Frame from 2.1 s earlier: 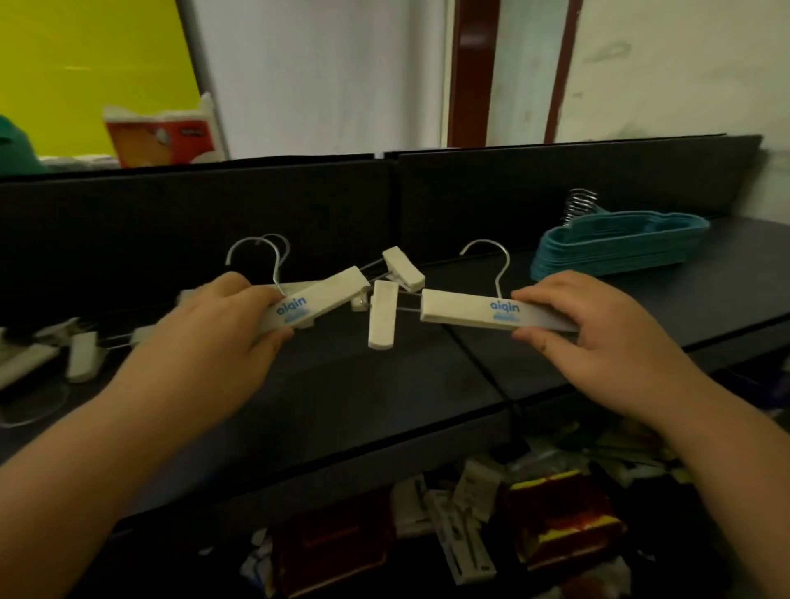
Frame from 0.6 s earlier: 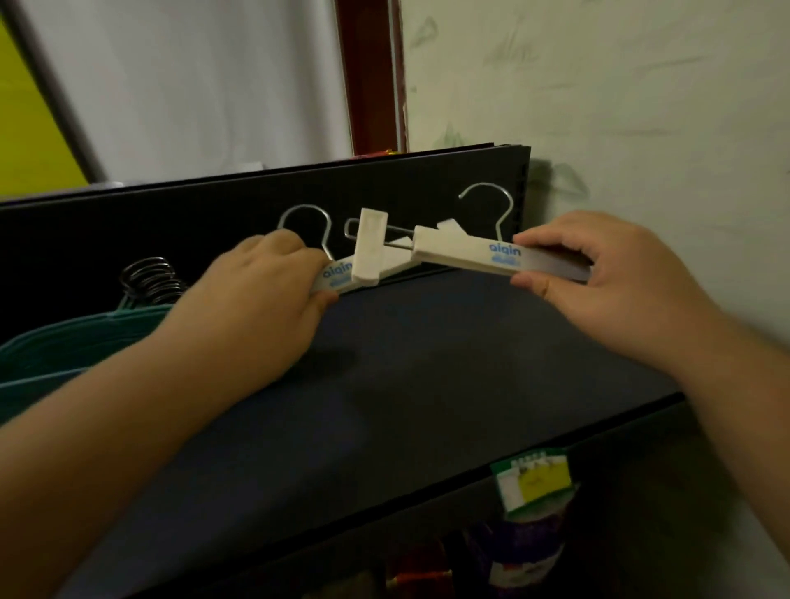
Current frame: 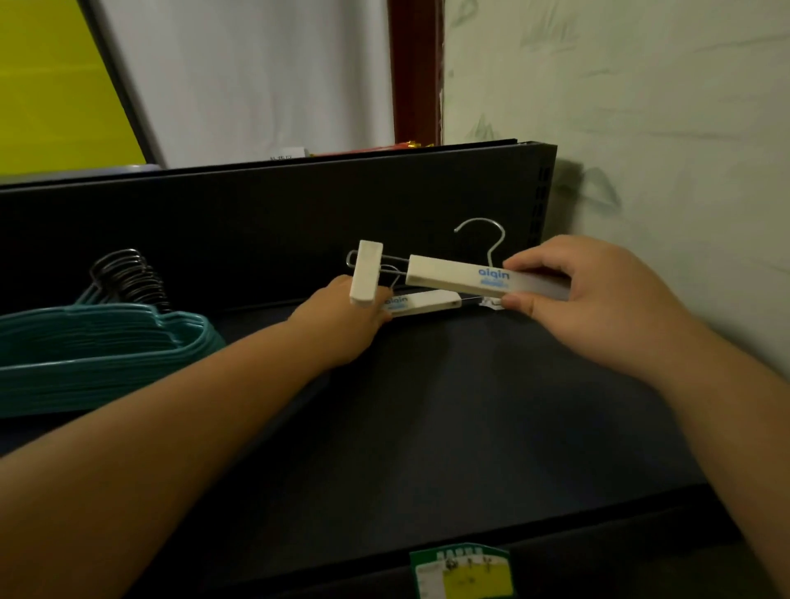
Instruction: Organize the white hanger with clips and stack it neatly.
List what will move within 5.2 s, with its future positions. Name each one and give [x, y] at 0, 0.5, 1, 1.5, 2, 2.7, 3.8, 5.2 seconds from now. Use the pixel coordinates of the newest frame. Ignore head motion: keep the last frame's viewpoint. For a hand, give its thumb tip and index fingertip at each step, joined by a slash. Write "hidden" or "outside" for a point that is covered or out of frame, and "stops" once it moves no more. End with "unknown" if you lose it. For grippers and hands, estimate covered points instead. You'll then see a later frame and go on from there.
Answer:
white clip hanger with blue logo: [494, 279] [457, 297] [405, 336] [394, 337] [383, 339] stops
stack of teal hangers: [93, 354] [93, 354] [93, 354] [93, 354] [73, 360] [28, 364] outside outside
left hand: [391, 312]/[389, 297] [321, 359]/[303, 270] [297, 369]/[282, 279] [48, 412]/[33, 292] outside outside outside outside
right hand: [505, 295]/[499, 260] [469, 309]/[460, 282] [415, 356]/[405, 308] [204, 378]/[208, 299] [153, 398]/[179, 310] [115, 407]/[127, 343] outside outside

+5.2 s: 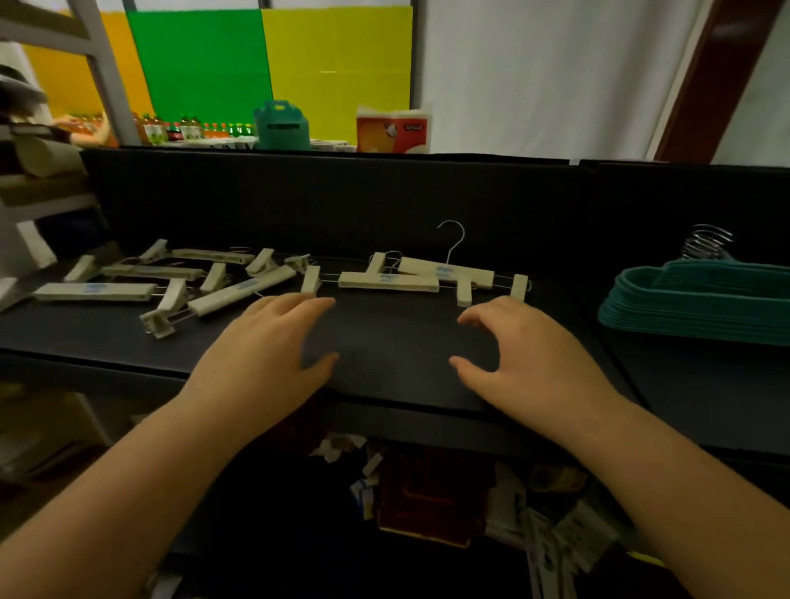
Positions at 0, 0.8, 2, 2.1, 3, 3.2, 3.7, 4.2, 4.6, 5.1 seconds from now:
white clip hanger with blue logo: [388, 282] [387, 274] [368, 245] [351, 243] [483, 271] [619, 316] outside outside outside outside
white clip hanger with blue logo: [446, 272] [446, 272] [444, 273] [443, 277] [641, 346] outside outside outside outside outside
left hand: [346, 353]/[339, 280] [365, 275]/[375, 262] [348, 249]/[358, 220] [331, 249]/[340, 219] [455, 291]/[466, 251] [603, 337]/[608, 289] outside outside outside outside
right hand: [444, 357]/[449, 309] [493, 258]/[491, 237] [457, 286]/[459, 266] [455, 290]/[458, 274] [670, 380]/[667, 345] outside outside outside outside outside

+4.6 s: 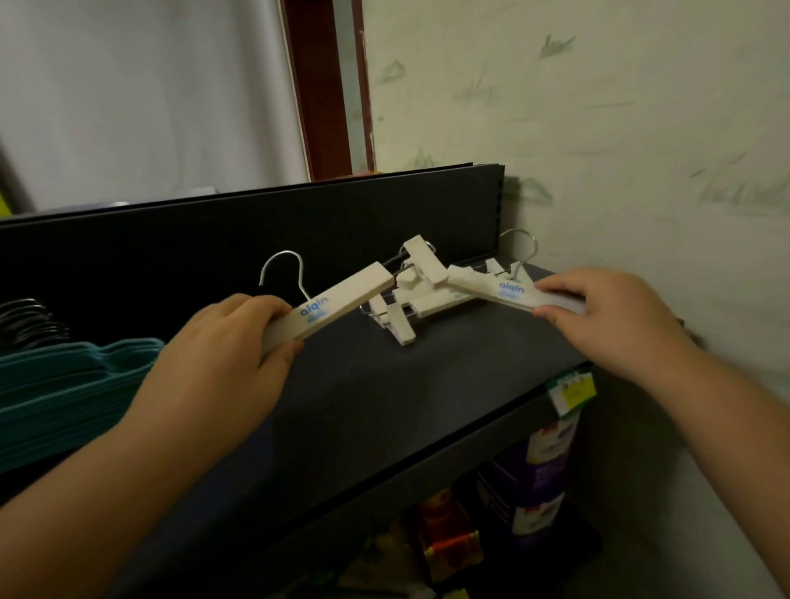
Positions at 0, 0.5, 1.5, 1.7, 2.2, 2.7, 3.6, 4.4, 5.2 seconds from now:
white clip hanger with blue logo: [315, 310] [476, 311] [458, 305] [458, 304] [451, 307] [451, 307] [451, 307] hidden hidden
white clip hanger with blue logo: [511, 291] [544, 227] [541, 237] [543, 237] [510, 294] [498, 309] [514, 312] hidden hidden
left hand: [300, 339]/[296, 304] [480, 317]/[470, 290] [461, 313]/[451, 293] [462, 314]/[450, 290] [389, 346]/[356, 304] [418, 356]/[383, 309] [350, 380]/[301, 326] unknown
right hand: [536, 307]/[533, 280] [565, 237]/[557, 216] [559, 249]/[550, 226] [562, 249]/[551, 228] [532, 297]/[512, 274] [520, 313]/[498, 293] [482, 324]/[463, 287] outside unknown

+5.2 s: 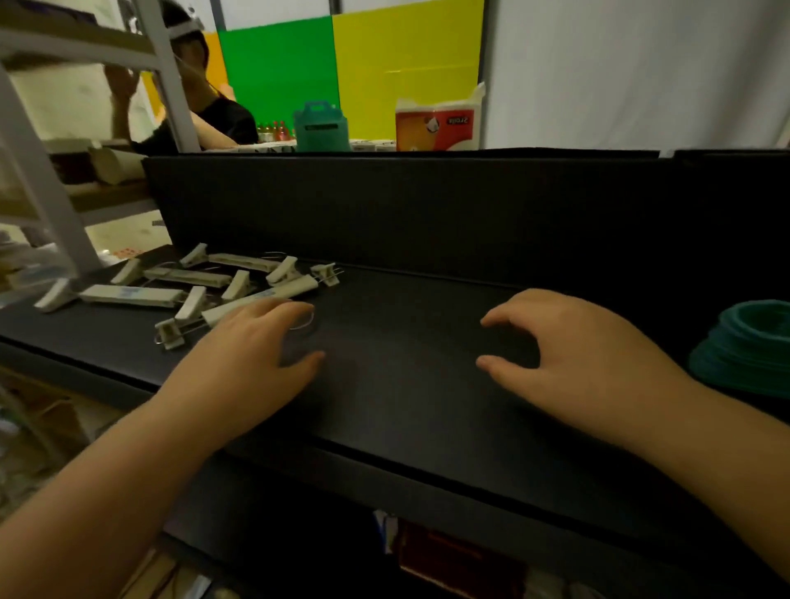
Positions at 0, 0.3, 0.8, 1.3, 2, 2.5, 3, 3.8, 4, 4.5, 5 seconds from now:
white clip hanger with blue logo: [259, 299] [250, 298] [265, 289] [198, 255] [189, 282] [177, 260] [110, 246] [110, 232] [172, 239] [450, 300] outside
white clip hanger with blue logo: [131, 295] [131, 295] [131, 295] [131, 295] [131, 295] [131, 295] [131, 295] [211, 289] [318, 294] outside outside
left hand: [329, 355]/[318, 291] [242, 313]/[246, 281] [241, 309]/[263, 286] [200, 264]/[219, 240] [181, 289]/[218, 267] [182, 276]/[203, 245] [114, 249]/[122, 221] [113, 247]/[121, 208] [175, 257]/[181, 211] [458, 318]/[474, 257] outside
right hand: [470, 358]/[468, 306] [355, 327]/[370, 287] [335, 337]/[352, 306] [278, 318]/[297, 288] [262, 308]/[277, 278] [253, 300]/[269, 272] [123, 301]/[139, 278] [189, 304]/[201, 259] [299, 306]/[309, 262] outside outside

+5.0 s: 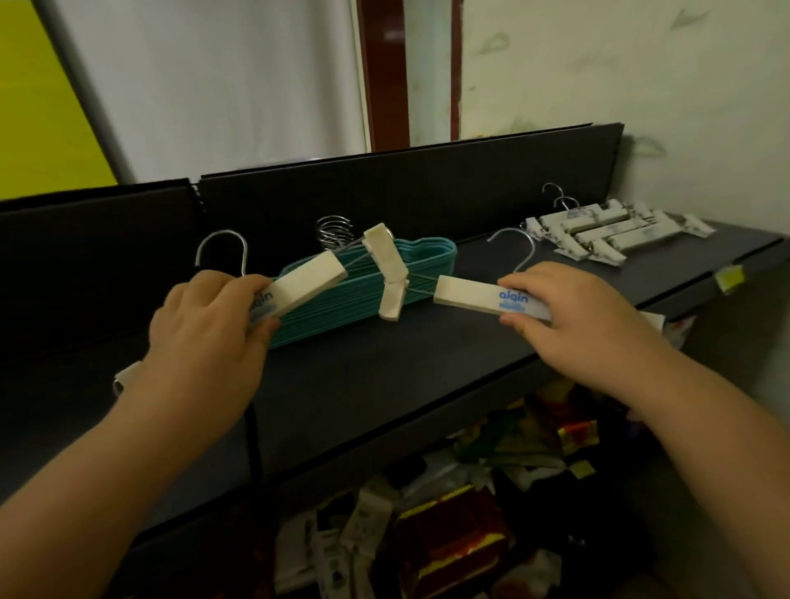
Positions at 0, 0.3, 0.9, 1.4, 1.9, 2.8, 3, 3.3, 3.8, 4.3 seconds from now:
white clip hanger with blue logo: [260, 303] [354, 259] [553, 222] [654, 232] [680, 235] [670, 235] [667, 235] [669, 233] [684, 228] [684, 228]
white clip hanger with blue logo: [513, 301] [562, 258] [711, 180] [731, 159] [742, 160] [749, 162] [751, 161] [752, 162] [711, 165] [553, 195]
left hand: [271, 323]/[264, 273] [362, 277]/[357, 236] [563, 231]/[546, 207] [668, 235]/[654, 212] [694, 237]/[680, 215] [680, 237]/[668, 215] [678, 238]/[663, 217] [680, 235]/[666, 212] [641, 224]/[617, 202] [521, 261]/[499, 236]
right hand: [502, 314]/[494, 278] [548, 272]/[539, 241] [683, 196]/[674, 175] [697, 173]/[685, 158] [706, 174]/[692, 157] [710, 178]/[695, 162] [711, 178]/[698, 161] [712, 179]/[699, 163] [672, 182]/[657, 167] [521, 213]/[505, 202]

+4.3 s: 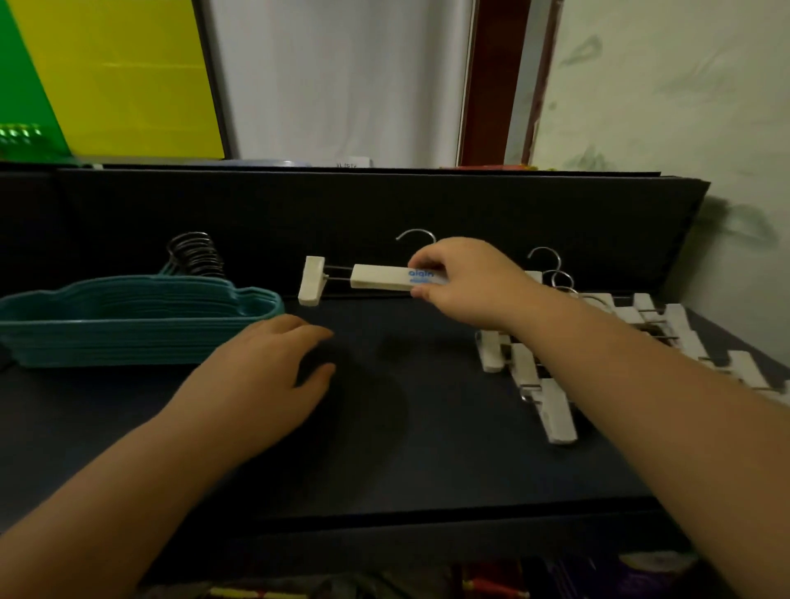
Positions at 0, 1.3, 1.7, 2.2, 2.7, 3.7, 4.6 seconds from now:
stack of teal hangers: [142, 321] [129, 321] [161, 320] stops
white clip hanger with blue logo: [422, 278] [396, 277] [495, 266] [663, 272] [716, 269] [529, 257] [401, 316]
left hand: [340, 362]/[344, 313] [292, 352]/[312, 315] [413, 360]/[420, 294] [654, 411]/[614, 319] [656, 419]/[636, 319] [439, 360]/[417, 311] [372, 395]/[378, 339]
right hand: [410, 288]/[401, 266] [384, 286]/[379, 261] [479, 274]/[475, 250] [646, 280]/[637, 258] [705, 278]/[693, 251] [520, 268]/[506, 248] [394, 318]/[382, 299]

